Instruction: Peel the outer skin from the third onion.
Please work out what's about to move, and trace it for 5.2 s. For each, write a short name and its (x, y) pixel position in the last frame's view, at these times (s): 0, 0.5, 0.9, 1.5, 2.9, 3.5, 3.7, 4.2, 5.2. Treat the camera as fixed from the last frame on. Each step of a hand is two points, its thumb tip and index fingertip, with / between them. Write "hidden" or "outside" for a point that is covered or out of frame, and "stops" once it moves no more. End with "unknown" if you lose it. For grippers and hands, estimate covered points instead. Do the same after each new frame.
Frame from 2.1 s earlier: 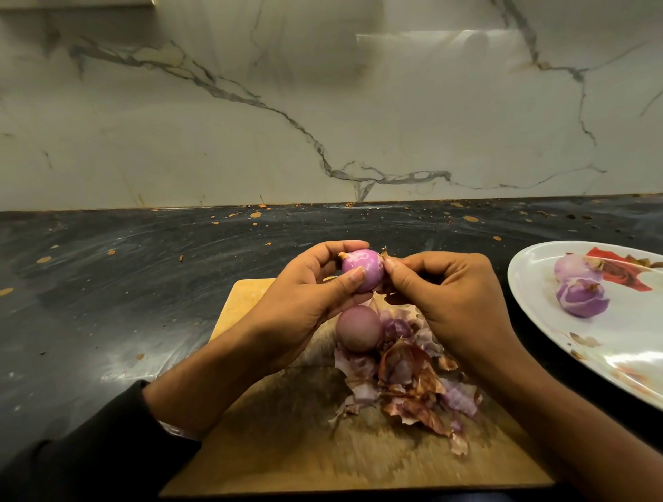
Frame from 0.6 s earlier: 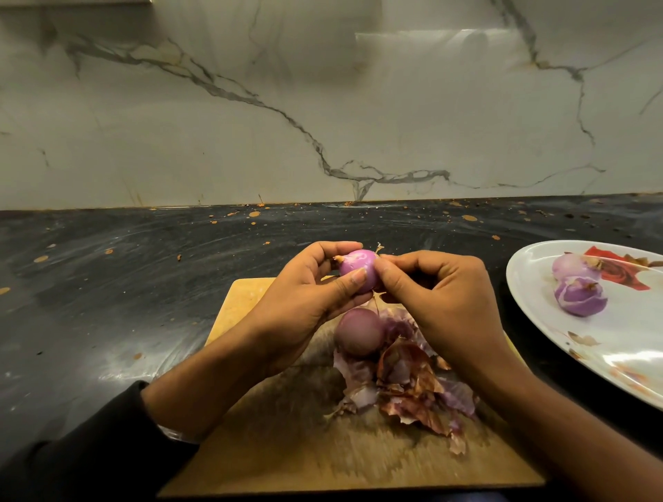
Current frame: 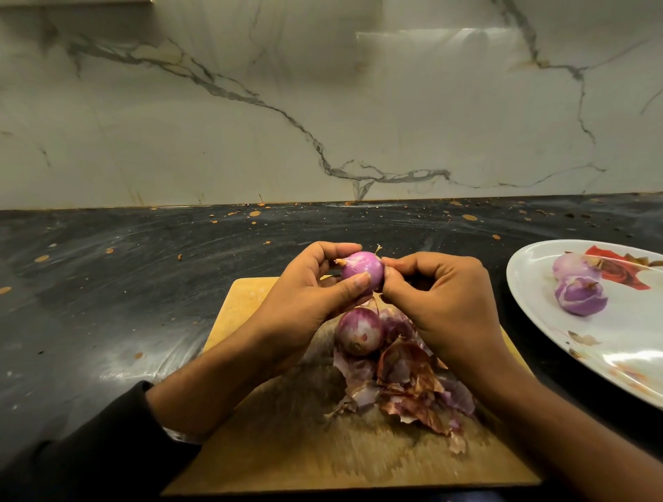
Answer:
left hand: (366, 284)/(361, 252) (364, 275)/(369, 250) (358, 271)/(366, 247) (360, 276)/(363, 249) (364, 282)/(360, 252) (359, 280)/(363, 248) (359, 282)/(361, 247) (351, 274)/(361, 244) (364, 296)/(360, 253)
right hand: (382, 271)/(377, 266) (383, 273)/(385, 270) (391, 265)/(382, 244) (381, 272)/(377, 257) (377, 277)/(369, 279) (387, 265)/(372, 276) (380, 274)/(374, 277) (390, 270)/(381, 280) (384, 270)/(379, 272)

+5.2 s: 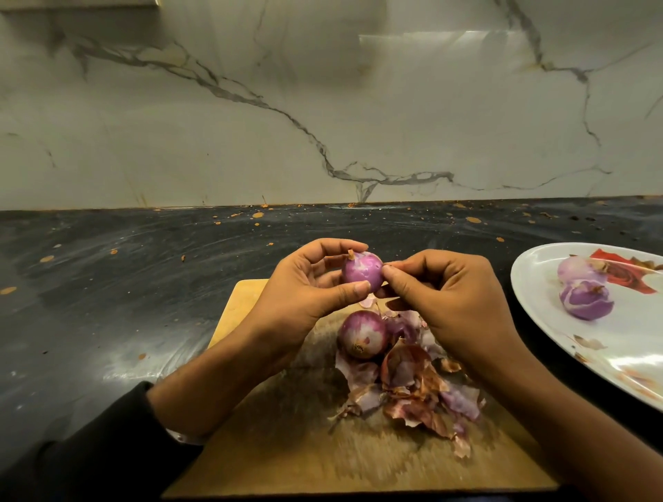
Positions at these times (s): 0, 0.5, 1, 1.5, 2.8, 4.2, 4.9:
left hand: (368, 298)/(364, 255) (367, 291)/(366, 251) (366, 294)/(372, 248) (368, 297)/(369, 252) (360, 277)/(369, 245) (363, 283)/(362, 251) (364, 290)/(357, 260)
right hand: (388, 273)/(383, 274) (396, 277)/(396, 279) (387, 275)/(385, 260) (385, 274)/(382, 266) (400, 279)/(409, 280) (399, 275)/(385, 268) (383, 280)/(377, 273)

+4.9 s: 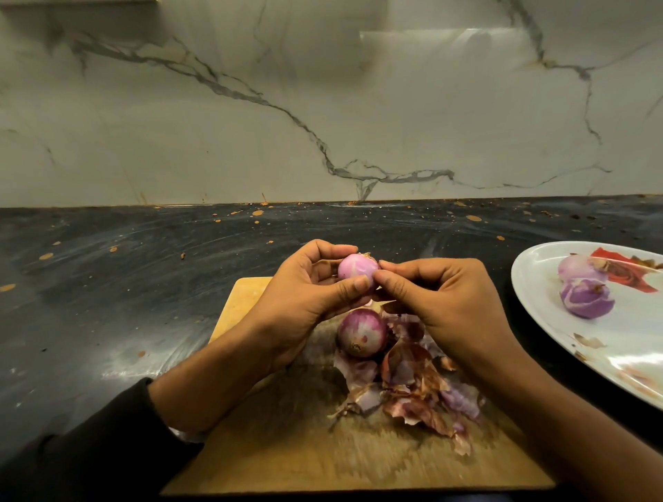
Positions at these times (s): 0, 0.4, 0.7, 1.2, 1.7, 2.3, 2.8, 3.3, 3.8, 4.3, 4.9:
left hand: (364, 288)/(357, 258) (370, 295)/(356, 262) (369, 294)/(353, 260) (373, 299)/(357, 263) (364, 274)/(374, 252) (357, 264)/(366, 244) (378, 288)/(381, 252) (357, 267)/(368, 246) (360, 271)/(361, 255) (371, 284)/(374, 265) (371, 282)/(369, 266)
right hand: (384, 278)/(377, 271) (383, 277)/(378, 273) (384, 273)/(375, 273) (383, 279)/(380, 283) (396, 270)/(391, 271) (381, 273)/(377, 261) (390, 274)/(391, 275) (395, 272)/(384, 264) (380, 271)/(381, 248) (391, 267)/(382, 256) (385, 271)/(379, 259)

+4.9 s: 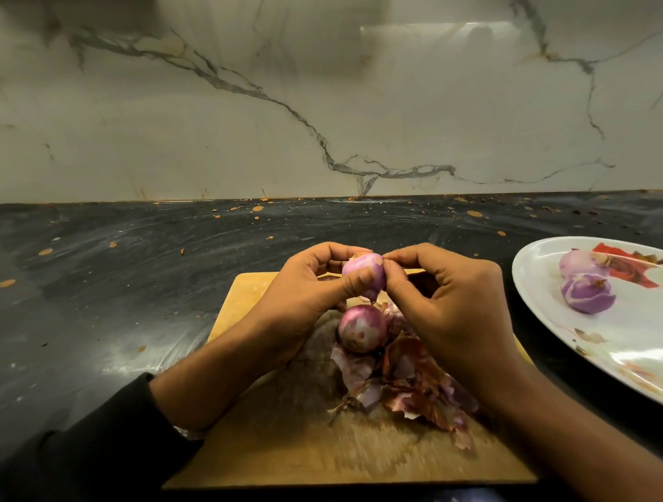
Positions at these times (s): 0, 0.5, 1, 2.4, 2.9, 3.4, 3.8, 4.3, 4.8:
left hand: (371, 276)/(369, 261) (365, 269)/(370, 262) (369, 264)/(377, 264) (364, 264)/(372, 247) (352, 252)/(381, 251) (350, 248)/(380, 262) (351, 250)/(381, 253) (356, 252)/(383, 254) (357, 261)/(382, 249)
right hand: (385, 265)/(379, 254) (384, 269)/(374, 252) (392, 265)/(391, 270) (391, 269)/(385, 272) (383, 269)/(375, 253) (385, 270)/(375, 261) (387, 265)/(379, 258) (385, 271)/(377, 264) (392, 266)/(389, 262)

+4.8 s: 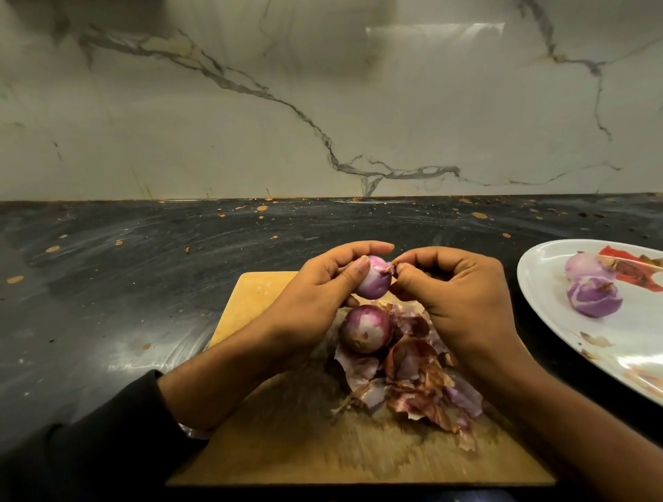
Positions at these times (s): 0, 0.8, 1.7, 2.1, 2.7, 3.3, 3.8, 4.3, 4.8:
small red onion: (372, 276) (355, 265) (362, 267) (368, 269) (368, 263) (363, 264) (362, 266) (370, 268) (369, 264)
left hand: (362, 261)/(387, 250) (346, 258)/(362, 240) (374, 283)/(366, 249) (377, 288)/(370, 251) (361, 266)/(373, 245) (352, 255)/(369, 243) (358, 255)/(375, 242) (367, 267)/(380, 241) (350, 252)/(374, 242)
right hand: (396, 267)/(394, 263) (414, 268)/(401, 280) (391, 268)/(385, 260) (394, 273)/(388, 271) (399, 265)/(387, 270) (391, 265)/(385, 250) (395, 262)/(384, 248) (399, 261)/(389, 267) (401, 266)/(399, 292)

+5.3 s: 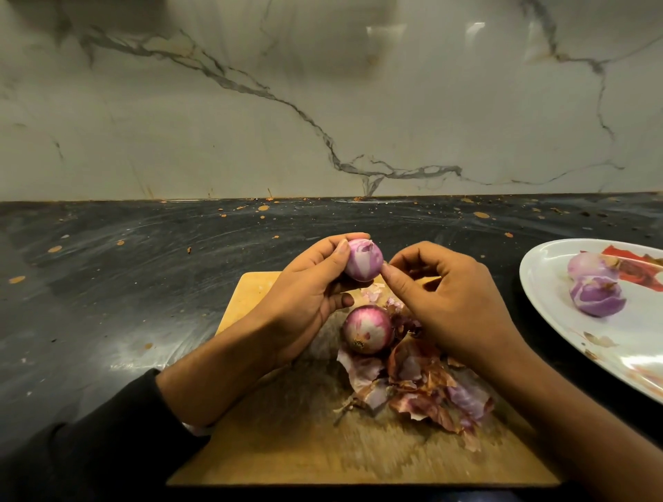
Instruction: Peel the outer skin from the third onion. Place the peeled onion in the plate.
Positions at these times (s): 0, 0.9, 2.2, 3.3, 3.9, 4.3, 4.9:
small red onion: (363, 260) (370, 258) (574, 246) (651, 296) (640, 294) (645, 294) hidden
left hand: (345, 246)/(371, 243) (357, 254)/(368, 244) (566, 247)/(560, 232) (649, 290)/(646, 266) (645, 292)/(647, 264) (648, 285)/(650, 253) (527, 262)/(519, 225)
right hand: (385, 266)/(385, 271) (377, 278)/(381, 241) (572, 269)/(569, 231) (640, 306)/(650, 279) (628, 304)/(638, 269) (631, 303)/(647, 259) (510, 267)/(509, 225)

